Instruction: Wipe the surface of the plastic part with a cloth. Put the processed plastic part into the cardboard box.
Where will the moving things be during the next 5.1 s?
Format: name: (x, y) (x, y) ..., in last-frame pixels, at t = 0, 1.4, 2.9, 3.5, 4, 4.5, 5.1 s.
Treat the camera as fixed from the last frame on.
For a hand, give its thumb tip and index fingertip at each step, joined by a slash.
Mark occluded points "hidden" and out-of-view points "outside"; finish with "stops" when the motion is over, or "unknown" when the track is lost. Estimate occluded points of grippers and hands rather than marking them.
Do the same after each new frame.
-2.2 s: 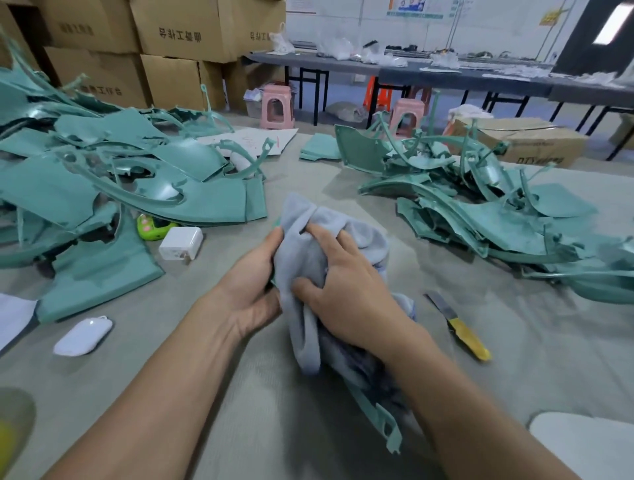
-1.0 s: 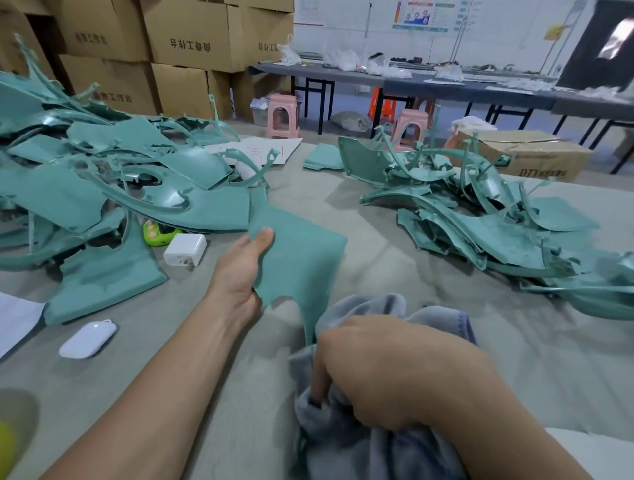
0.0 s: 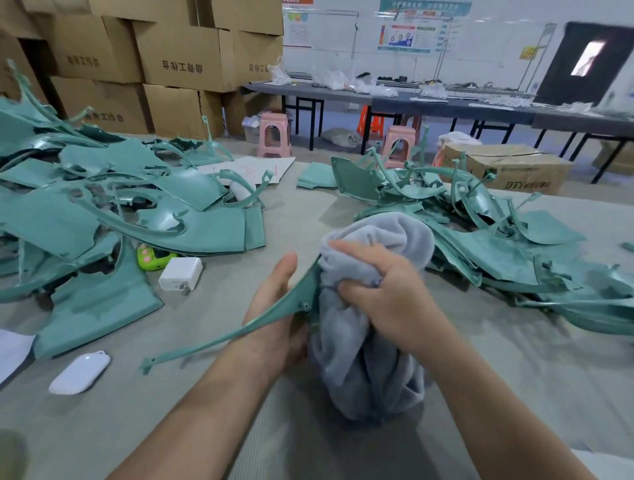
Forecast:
green plastic part with long curved arm: (302, 295) (288, 253) (296, 286) (358, 242) (475, 349) hidden hidden
grey-blue cloth: (369, 322) (319, 358) (363, 378) stops
left hand: (302, 256)/(345, 264) (288, 261)/(300, 264) (276, 247)/(319, 246) (301, 254)/(317, 243) (364, 245)/(377, 265) unknown
right hand: (336, 280)/(326, 237) (302, 322)/(291, 252) (337, 272)/(341, 265) (397, 266)/(383, 233) (545, 427)/(524, 384) unknown

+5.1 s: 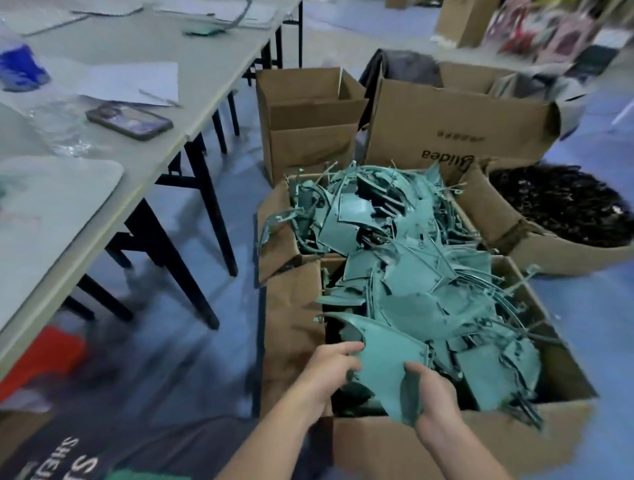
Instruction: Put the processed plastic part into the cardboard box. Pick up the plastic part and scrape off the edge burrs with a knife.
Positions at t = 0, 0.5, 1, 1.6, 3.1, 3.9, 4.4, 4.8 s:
green plastic part with long curved arm: (386, 361) (358, 295) hidden hidden hidden hidden hidden hidden
left hand: (361, 368)/(368, 345) (324, 306)/(316, 293) (212, 279)/(226, 262) outside unknown
right hand: (399, 366)/(398, 371) (349, 349)/(346, 347) (210, 312)/(205, 303) outside unknown

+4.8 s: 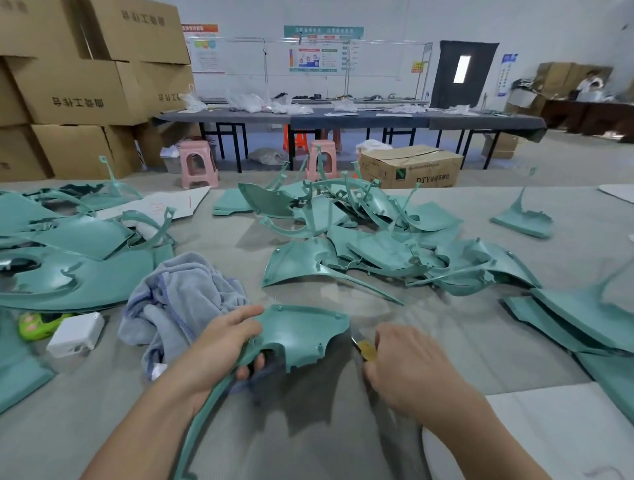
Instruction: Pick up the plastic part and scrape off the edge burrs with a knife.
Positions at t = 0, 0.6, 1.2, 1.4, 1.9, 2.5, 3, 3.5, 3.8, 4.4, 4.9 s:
green plastic part with long curved arm: (294, 332) (314, 324) (306, 309) (307, 311) (304, 313) (292, 306) (298, 311) (296, 305) (319, 315) (330, 303) (308, 300)
knife with yellow handle: (365, 349) (376, 335) (369, 316) (347, 320) (352, 325) (369, 308) (361, 315) (376, 307) (364, 298) (389, 314) (359, 294)
left hand: (258, 328)/(268, 307) (291, 352)/(301, 315) (296, 347)/(298, 311) (296, 338)/(293, 308) (291, 337)/(292, 307) (279, 315)/(286, 289) (278, 323)/(289, 303) (278, 320)/(290, 300) (292, 305)/(295, 303) (319, 329)/(319, 299) (300, 314)/(304, 328)
right hand: (366, 354)/(378, 353) (402, 336)/(391, 337) (372, 327)/(374, 338) (347, 328)/(354, 342) (353, 329)/(363, 343) (370, 320)/(377, 336) (363, 321)/(377, 339) (378, 313)/(384, 329) (355, 312)/(352, 317) (380, 311)/(369, 319) (359, 297)/(358, 316)

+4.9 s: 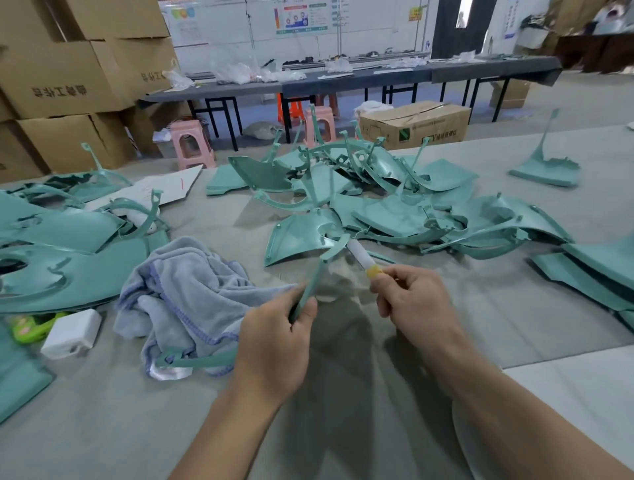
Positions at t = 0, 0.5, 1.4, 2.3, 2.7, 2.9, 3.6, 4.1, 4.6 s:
green plastic part with long curved arm: (315, 279) (311, 282) (325, 281) (357, 313) (362, 299) (361, 300) (310, 286) (303, 287) (305, 293)
knife with yellow handle: (371, 267) (349, 281) (379, 259) (391, 281) (398, 270) (406, 272) (403, 264) (356, 288) (337, 347)
left hand: (307, 296)/(312, 311) (308, 295)/(316, 304) (314, 302)/(319, 283) (349, 364)/(350, 287) (325, 329)/(339, 296) (323, 323)/(317, 263) (280, 290)/(292, 286) (275, 290)/(292, 288) (276, 292)/(289, 293)
right hand: (371, 271)/(372, 292) (354, 286)/(354, 308) (379, 265)/(375, 286) (387, 283)/(382, 286) (401, 283)/(417, 286) (402, 295)/(428, 285) (397, 269)/(396, 277) (357, 296)/(350, 285) (339, 349)/(330, 343)

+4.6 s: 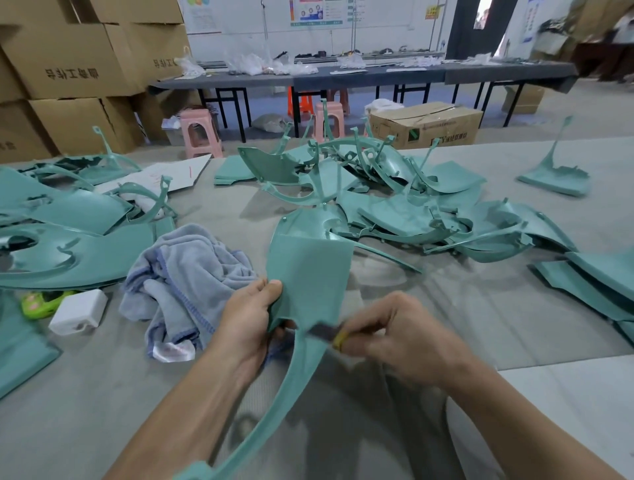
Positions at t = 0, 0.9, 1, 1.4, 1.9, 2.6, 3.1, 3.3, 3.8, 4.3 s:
green plastic part with long curved arm: (307, 285) (301, 289) (300, 286) (266, 251) (268, 266) (319, 271) (303, 256) (315, 265) (292, 298) (285, 317)
knife with yellow handle: (337, 338) (381, 273) (391, 272) (354, 299) (369, 302) (431, 241) (449, 275) (413, 262) (462, 240) (413, 268)
left hand: (279, 283)/(292, 285) (272, 284)/(285, 287) (273, 283)/(288, 285) (251, 273)/(244, 258) (247, 270)/(241, 256) (286, 299)/(304, 273) (273, 292)/(287, 263) (282, 295)/(301, 266) (278, 293)/(277, 272) (266, 307)/(269, 293)
right hand: (338, 341)/(330, 335) (378, 282)/(374, 289) (389, 281)/(380, 288) (354, 317)/(345, 322) (373, 333)/(363, 326) (421, 257)/(418, 257) (453, 276)/(449, 305) (411, 272)/(409, 299) (450, 257)/(436, 282) (418, 273)/(416, 288)

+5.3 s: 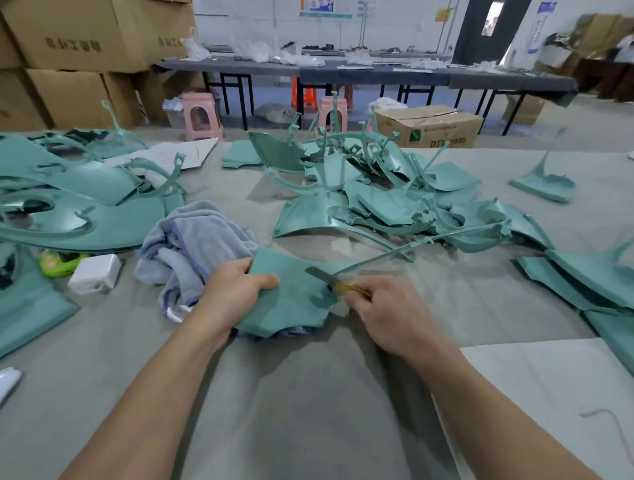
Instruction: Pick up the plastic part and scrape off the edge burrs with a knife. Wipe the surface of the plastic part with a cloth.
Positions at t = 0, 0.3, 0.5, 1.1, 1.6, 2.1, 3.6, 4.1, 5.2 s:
green plastic part with long curved arm: (289, 294) (289, 292) (288, 292) (291, 289) (289, 289) (230, 252) (210, 222) (193, 236) (269, 277)
grey-blue cloth: (193, 252) (193, 252) (193, 252) (193, 252) (193, 252) (193, 252) (258, 286) (255, 273) hidden
knife with yellow handle: (340, 285) (348, 284) (350, 281) (352, 289) (374, 278) (396, 301) stops
left hand: (274, 279)/(277, 272) (275, 277)/(277, 270) (275, 275)/(274, 274) (269, 263)/(273, 275) (267, 266)/(272, 273) (205, 239)/(218, 231) (212, 226)/(242, 241) (208, 255)/(209, 267) (260, 245)/(234, 212)
right hand: (351, 288)/(360, 307) (354, 287)/(358, 308) (355, 286)/(364, 307) (356, 298)/(370, 312) (378, 289)/(393, 302) (411, 283)/(411, 296) (210, 260)/(214, 239) (226, 201)/(244, 210) unknown

